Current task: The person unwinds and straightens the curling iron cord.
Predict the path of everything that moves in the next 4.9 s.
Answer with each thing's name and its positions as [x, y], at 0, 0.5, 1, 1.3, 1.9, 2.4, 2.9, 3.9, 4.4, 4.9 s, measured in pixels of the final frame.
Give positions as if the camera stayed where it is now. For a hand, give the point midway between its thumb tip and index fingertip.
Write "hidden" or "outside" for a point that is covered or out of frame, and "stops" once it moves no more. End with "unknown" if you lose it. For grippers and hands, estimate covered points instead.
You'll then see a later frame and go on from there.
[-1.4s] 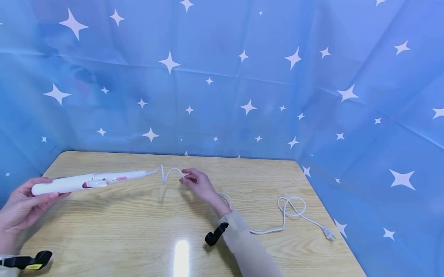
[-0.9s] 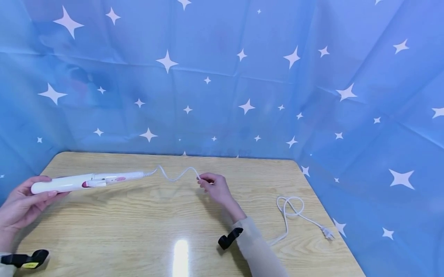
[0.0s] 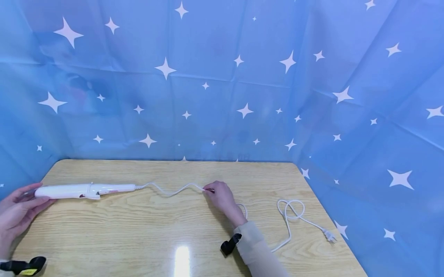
white power cord with plug: [245, 211] [241, 214] [237, 235] [238, 240] [238, 240] [236, 241] stops
left hand: [52, 188] [47, 184] [41, 188] [40, 185] [87, 182] [102, 190] stops
right hand: [209, 191] [203, 195] [234, 194] [271, 192] [304, 190] [298, 199] [296, 203] [292, 191] [283, 184] [282, 183]

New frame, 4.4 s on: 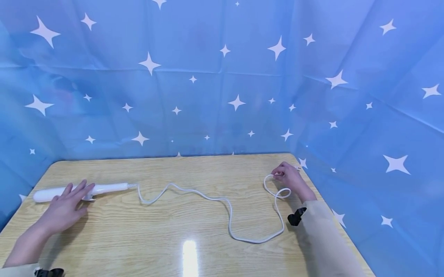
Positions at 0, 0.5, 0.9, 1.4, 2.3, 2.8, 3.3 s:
right hand: [279, 176] [278, 175] [286, 171] [274, 177] [273, 190] [278, 187] unknown

